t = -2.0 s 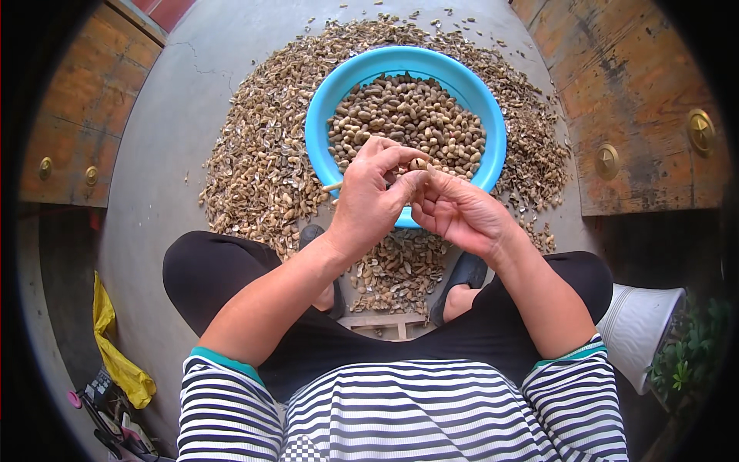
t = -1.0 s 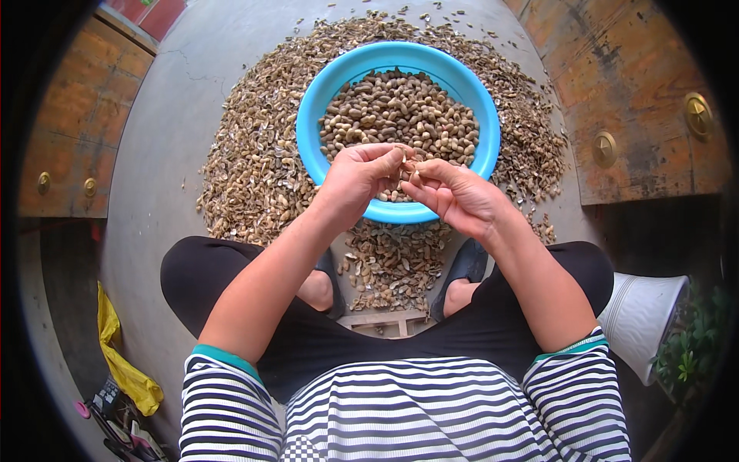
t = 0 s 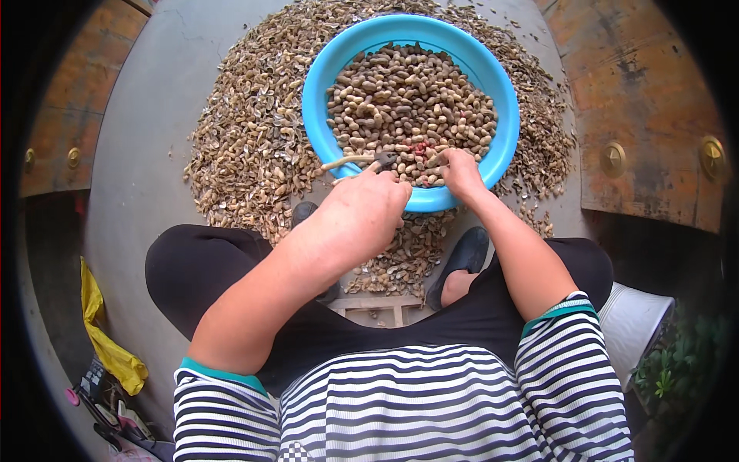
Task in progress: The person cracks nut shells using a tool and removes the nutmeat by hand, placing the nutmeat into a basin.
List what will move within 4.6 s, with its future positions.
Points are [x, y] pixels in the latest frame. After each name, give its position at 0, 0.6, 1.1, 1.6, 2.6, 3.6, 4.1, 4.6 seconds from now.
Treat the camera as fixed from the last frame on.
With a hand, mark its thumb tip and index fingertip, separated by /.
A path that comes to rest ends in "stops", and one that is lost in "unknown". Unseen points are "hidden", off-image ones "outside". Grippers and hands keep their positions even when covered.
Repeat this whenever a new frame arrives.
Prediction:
peanut pod: [436, 161] [402, 145] [434, 137] [453, 139] [455, 145] [434, 168] [421, 164] [426, 167]
left hand: [392, 221]/[402, 197] [382, 193]/[382, 176] [433, 148]/[434, 141] [458, 148]/[462, 142] [449, 153]/[446, 149] [431, 166]/[420, 177] [422, 169]/[419, 171] [432, 187]/[428, 185]
right hand: [441, 171]/[437, 161] [411, 152]/[410, 141] [448, 148]/[431, 130] [465, 151]/[428, 139] [480, 142]/[428, 150] [443, 188]/[399, 165] [456, 171]/[399, 165] [448, 160]/[415, 167]

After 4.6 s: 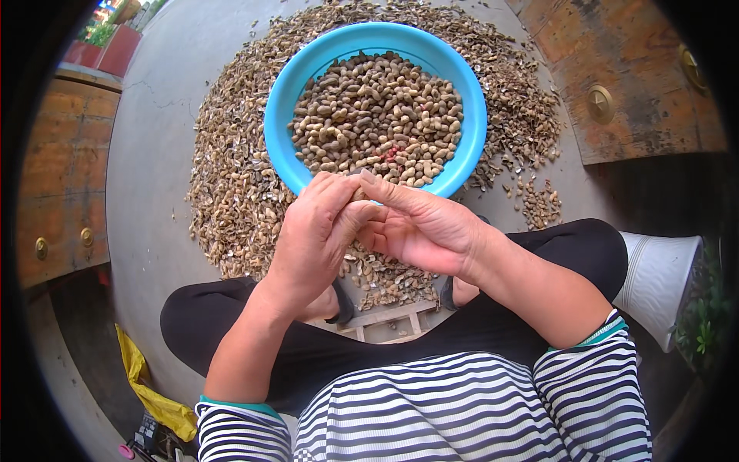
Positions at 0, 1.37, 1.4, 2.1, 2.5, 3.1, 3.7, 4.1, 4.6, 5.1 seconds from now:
peanut pod: [358, 185] [361, 186] [361, 186] [391, 167] [382, 166] [371, 150] [374, 167] [371, 172] [374, 161] [383, 159]
left hand: [369, 203]/[368, 201] [346, 152]/[371, 174] [350, 150]/[375, 173] [388, 155]/[391, 156] [370, 137]/[365, 129] [366, 129]/[385, 146] [365, 144]/[380, 165] [367, 159]/[378, 171] [358, 150]/[375, 163] [380, 157]/[389, 156]
right hand: [374, 172]/[349, 188] [369, 181]/[356, 172] [370, 181]/[357, 171] [389, 159]/[377, 156] [392, 163]/[387, 162] [380, 150]/[366, 158] [377, 160]/[375, 183] [377, 169]/[370, 179] [383, 160]/[365, 173] [394, 152]/[382, 166]

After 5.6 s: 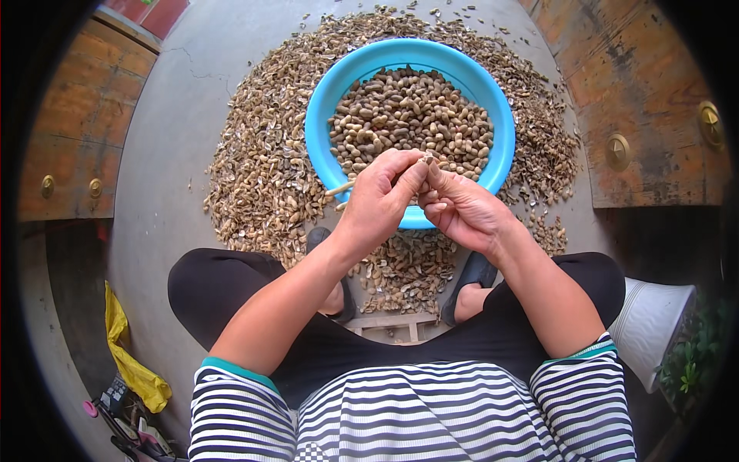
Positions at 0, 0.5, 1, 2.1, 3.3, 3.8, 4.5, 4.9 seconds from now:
peanut pod: [427, 159] [425, 171] [428, 177] [429, 176] [428, 175] [431, 177] [417, 183] [431, 178]
left hand: [425, 165]/[431, 165] [429, 184]/[424, 191] [432, 191]/[426, 196] [433, 190]/[431, 186] [428, 193]/[428, 173] [424, 189]/[431, 167] [404, 148]/[422, 165] [409, 149]/[420, 157]
right hand: [437, 161]/[416, 172] [435, 162]/[423, 185] [436, 171]/[430, 189] [440, 170]/[430, 176] [427, 195]/[405, 179] [448, 157]/[416, 165] [431, 170]/[417, 174] [433, 174]/[422, 176]

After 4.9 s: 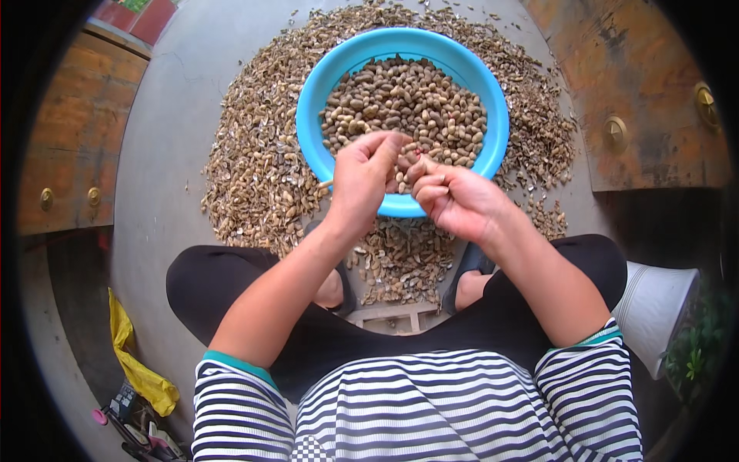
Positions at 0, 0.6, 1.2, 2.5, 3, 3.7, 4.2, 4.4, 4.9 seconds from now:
pliers with tan handles: [327, 184] [327, 184] [360, 169] [364, 111] [405, 132] [413, 143] [410, 150] [402, 149] [367, 180]
peanut pod: hidden hidden [435, 173] [440, 130] [454, 114] [450, 121] [445, 122] [460, 125] [438, 140]
left hand: [398, 136]/[410, 144] [385, 234]/[387, 224] [367, 193]/[368, 186] [392, 165]/[392, 156] [390, 197]/[406, 151] [389, 193]/[406, 153] [380, 199]/[403, 162] [381, 202]/[401, 174] [364, 204]/[361, 191]
right hand: [424, 160]/[413, 162] [420, 189]/[411, 193] [439, 180]/[431, 177] [451, 128]/[437, 124] [464, 117]/[450, 112] [460, 118]/[451, 113] [453, 123]/[447, 117] [465, 124]/[462, 120] [445, 137]/[441, 133]

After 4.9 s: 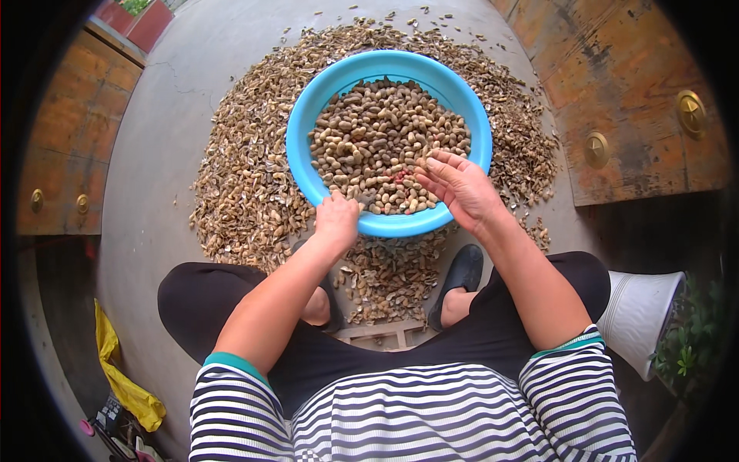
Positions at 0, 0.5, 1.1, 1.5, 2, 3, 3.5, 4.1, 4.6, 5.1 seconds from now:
pliers with tan handles: [356, 201] [330, 217] stops
peanut pod: [425, 162] [403, 170] [399, 189] [398, 186] [411, 171] [415, 146] [406, 154] [409, 152] [400, 163] [396, 169]
left hand: [352, 224]/[349, 211] [398, 178]/[400, 174] [401, 195]/[396, 194] [403, 191]/[400, 195] [409, 180]/[406, 176] [408, 154]/[412, 150] [402, 157]/[410, 168] [404, 152]/[409, 158] [395, 158]/[408, 166] [391, 161]/[405, 169]
right hand: [431, 160]/[427, 155] [406, 179]/[404, 171] [406, 186]/[401, 185] [405, 183]/[399, 182] [414, 176]/[411, 169] [420, 149]/[401, 145] [417, 152]/[405, 157] [419, 151]/[400, 156] [410, 163]/[399, 161] [410, 171]/[399, 166]

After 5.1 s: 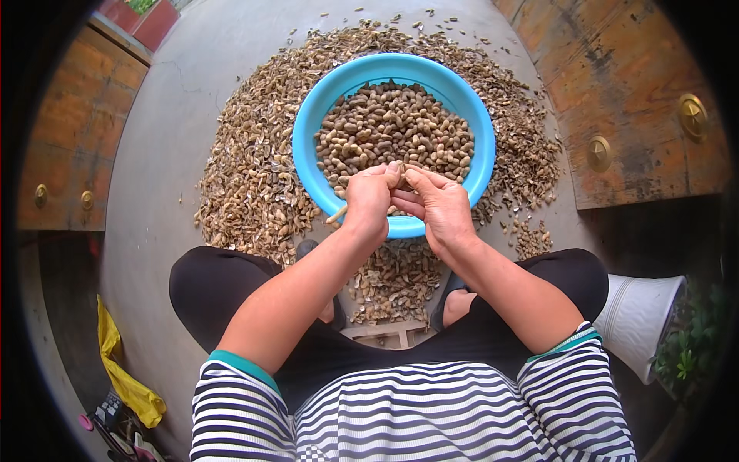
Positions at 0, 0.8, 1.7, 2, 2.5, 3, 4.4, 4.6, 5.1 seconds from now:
peanut pod: [400, 171] [405, 176] [376, 160] [404, 239] hidden hidden hidden hidden hidden
peanut pod: hidden hidden hidden hidden [428, 183] [399, 168] [402, 173] [402, 180] [399, 186]
left hand: [394, 163]/[409, 171] [381, 155]/[397, 165] [380, 159]/[384, 173] [396, 233]/[396, 230] [397, 250]/[394, 245] [394, 210]/[391, 205] [399, 185]/[394, 190] [396, 183]/[395, 187] [394, 186]/[393, 194]
right hand: [413, 173]/[403, 168] [421, 172]/[412, 166] [428, 163]/[431, 160] [420, 213]/[426, 215] [426, 185]/[437, 180] [409, 162]/[410, 160] [410, 172]/[406, 169] [408, 178]/[403, 174] [404, 184]/[401, 181]

